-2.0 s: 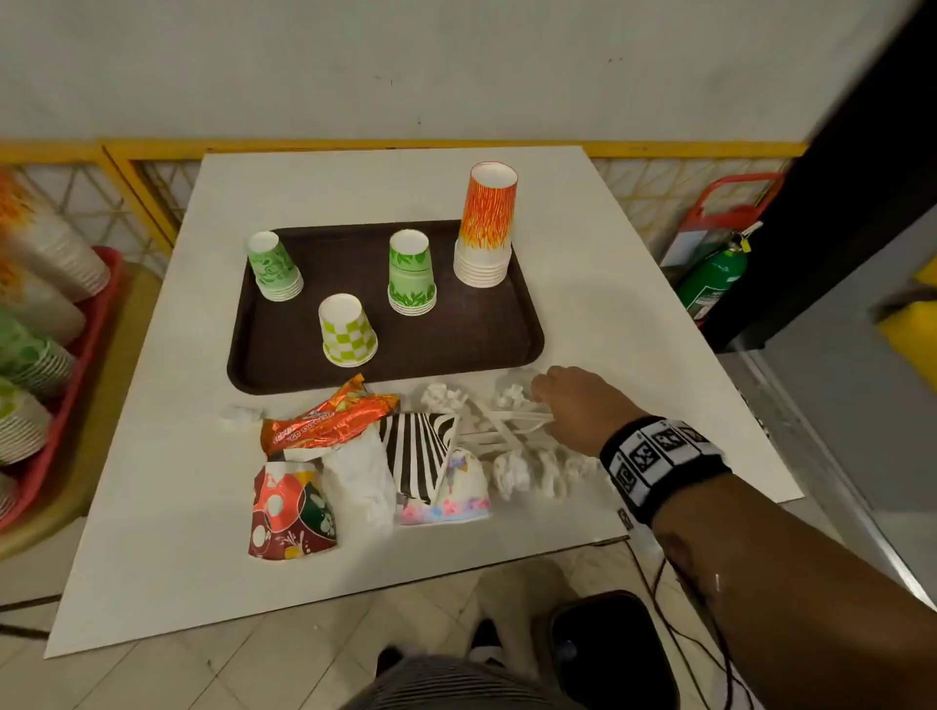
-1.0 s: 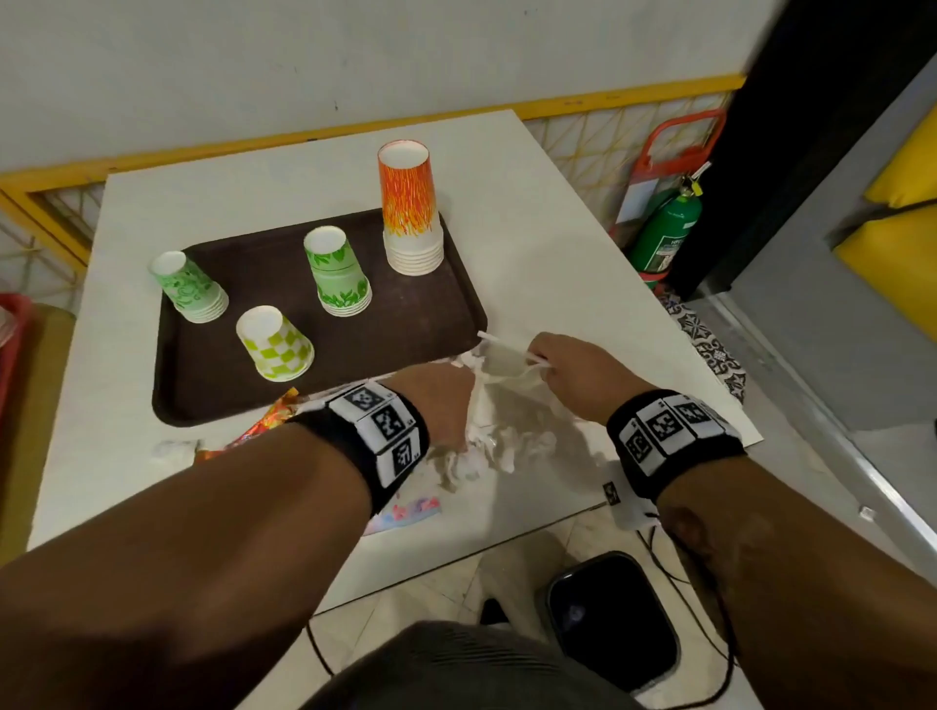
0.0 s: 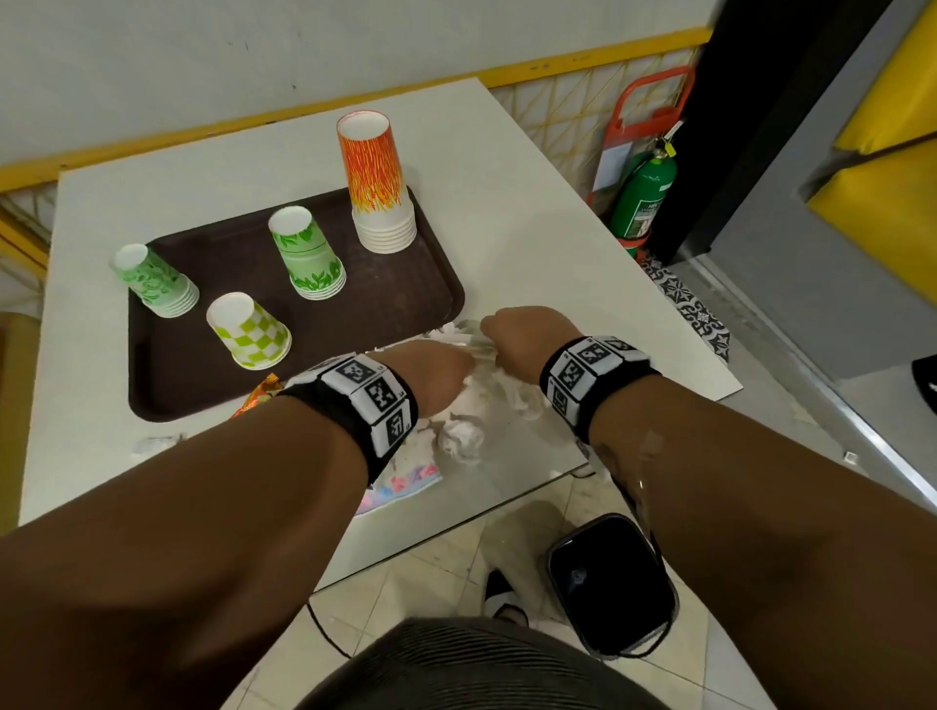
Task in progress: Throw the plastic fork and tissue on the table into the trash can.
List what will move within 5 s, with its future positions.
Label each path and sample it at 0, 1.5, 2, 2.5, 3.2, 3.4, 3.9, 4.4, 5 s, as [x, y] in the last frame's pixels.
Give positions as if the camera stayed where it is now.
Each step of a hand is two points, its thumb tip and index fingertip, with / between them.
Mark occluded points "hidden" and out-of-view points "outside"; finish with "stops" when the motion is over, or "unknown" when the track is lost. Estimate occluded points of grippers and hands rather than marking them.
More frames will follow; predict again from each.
white plastic forks: [477, 372] [643, 562] [587, 567] hidden hidden hidden hidden hidden hidden
white plastic cutlery bunch: [474, 340] [693, 614] [639, 598] hidden hidden hidden hidden hidden hidden
thin white plastic utensil: hidden hidden hidden hidden [483, 353] [483, 353] [484, 307] [459, 297] [515, 362]
crumpled white tissue: [367, 375] [367, 375] [367, 375] [367, 375] [367, 375] [367, 375] [369, 370] [399, 379] [423, 403]
twisted white tissue: [520, 397] [520, 397] [520, 397] [520, 397] [520, 397] [520, 397] [520, 397] [544, 404] [574, 414]
left hand: [465, 374]/[464, 374] [671, 571]/[679, 578] [615, 564]/[601, 561] [675, 559]/[662, 559] [415, 304]/[428, 283] [351, 410]/[341, 371] [374, 374]/[360, 334] [402, 397]/[394, 365] [414, 381]/[439, 344]
right hand: [500, 347]/[494, 337] [687, 621]/[692, 628] [615, 591]/[608, 605] [692, 593]/[689, 590] [539, 336]/[526, 309] [511, 349]/[495, 327] [497, 317]/[499, 318] [460, 322]/[473, 308] [519, 406]/[527, 379]

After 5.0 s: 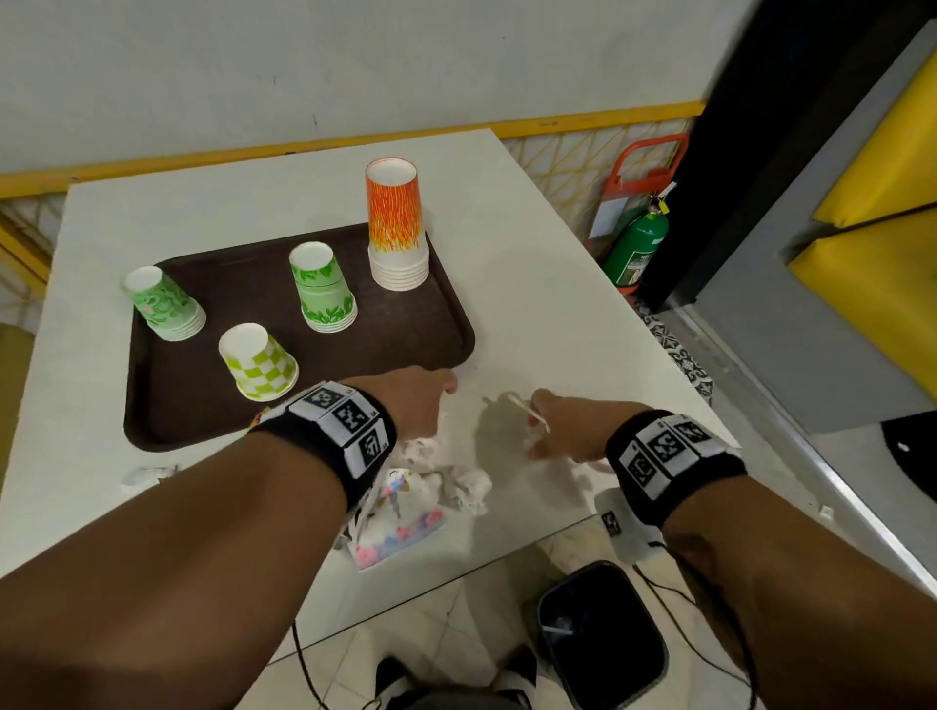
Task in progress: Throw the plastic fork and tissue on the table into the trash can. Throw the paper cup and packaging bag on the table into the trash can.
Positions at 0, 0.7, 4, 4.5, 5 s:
thin white plastic utensil: [523, 408] [547, 409] hidden hidden hidden
crumpled white tissue: [427, 444] [514, 430] hidden hidden hidden
left hand: [424, 423]/[449, 386] [518, 431]/[517, 407] unknown
right hand: [528, 455]/[536, 427] [575, 433]/[578, 434] unknown

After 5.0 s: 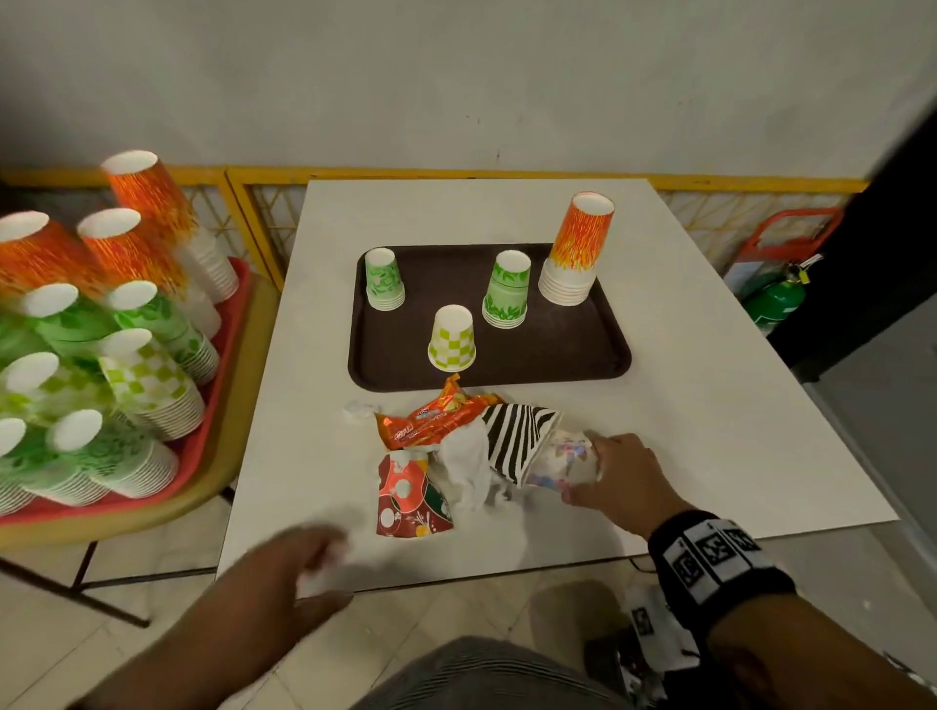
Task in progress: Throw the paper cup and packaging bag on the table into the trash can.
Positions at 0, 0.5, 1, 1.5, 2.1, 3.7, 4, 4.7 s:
zebra-striped paper cup: [517, 438] [539, 420] [558, 424] [581, 378] [908, 509] [733, 656] hidden hidden
white paper cup with pink and blue pattern: hidden hidden [571, 447] [724, 466] [910, 613] hidden hidden hidden

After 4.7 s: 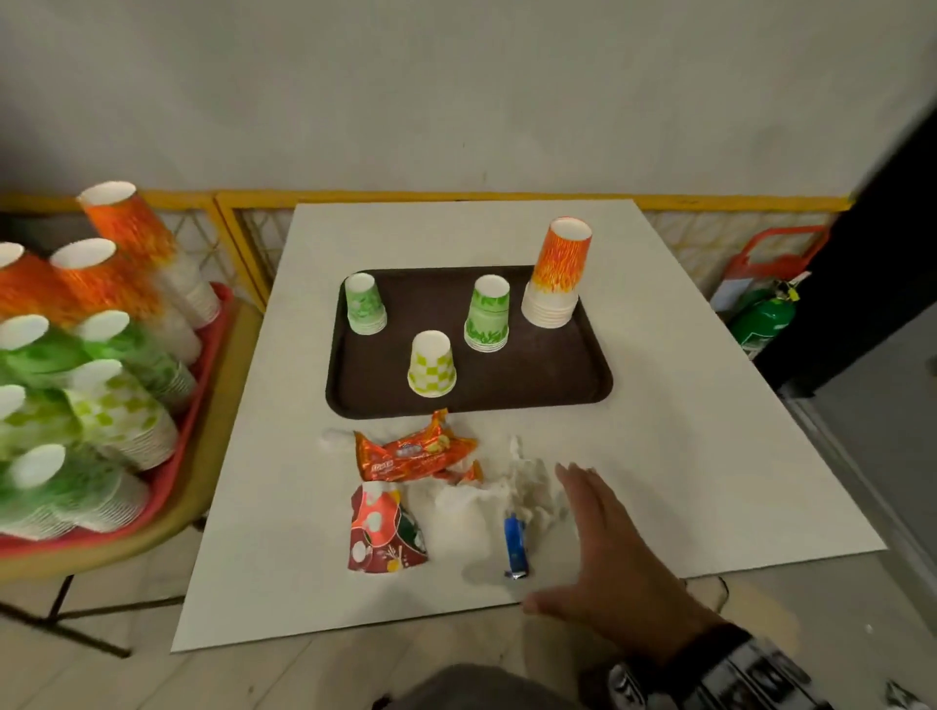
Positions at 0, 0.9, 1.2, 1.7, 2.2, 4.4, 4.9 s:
red patterned paper cup: [384, 530] [384, 530] [384, 530] [427, 522] [389, 466] hidden hidden
orange snack wrapper: [411, 452] [411, 452] [411, 452] [434, 449] [410, 421] hidden hidden
small blue wrapper: [515, 543] [529, 481] [533, 463] [542, 463] [559, 457] hidden hidden
large white tissue: [471, 509] [493, 471] [499, 459] [508, 452] [508, 430] hidden hidden

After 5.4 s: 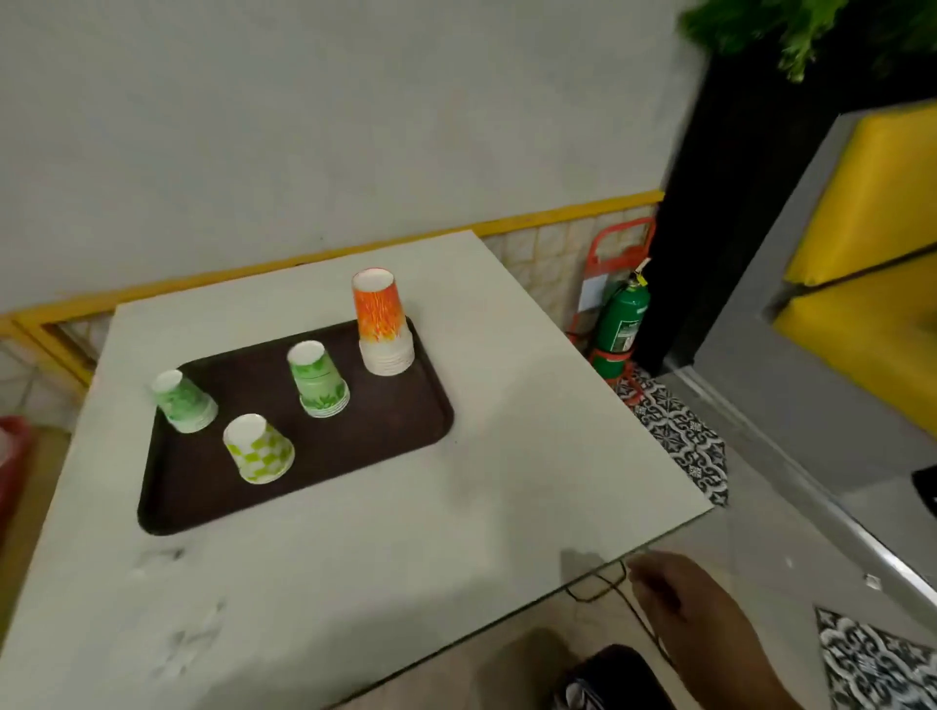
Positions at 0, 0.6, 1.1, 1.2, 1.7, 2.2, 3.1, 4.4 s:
small white tissue scrap: [160, 558] [160, 558] [160, 558] [160, 558] [160, 558] [160, 558] [131, 554] hidden

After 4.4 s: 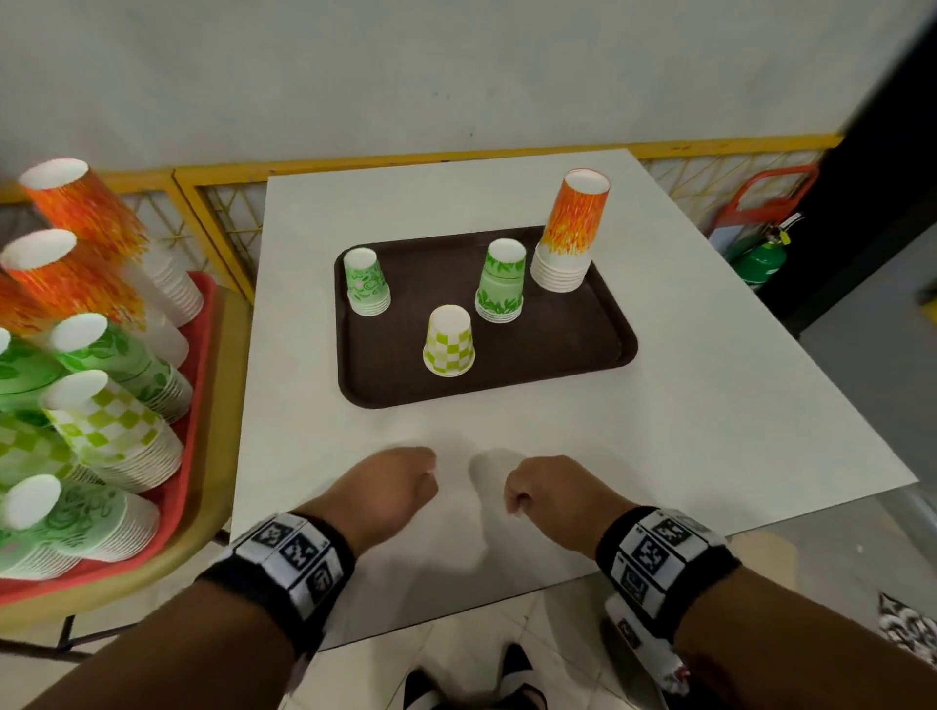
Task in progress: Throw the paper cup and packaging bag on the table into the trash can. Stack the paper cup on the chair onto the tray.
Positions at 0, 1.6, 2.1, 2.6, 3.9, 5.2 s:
left hand: [433, 478]/[420, 490] [745, 640]/[721, 643] [751, 654]/[759, 635] unknown
right hand: [525, 491]/[508, 508] [773, 707]/outside [765, 694]/[773, 685] unknown

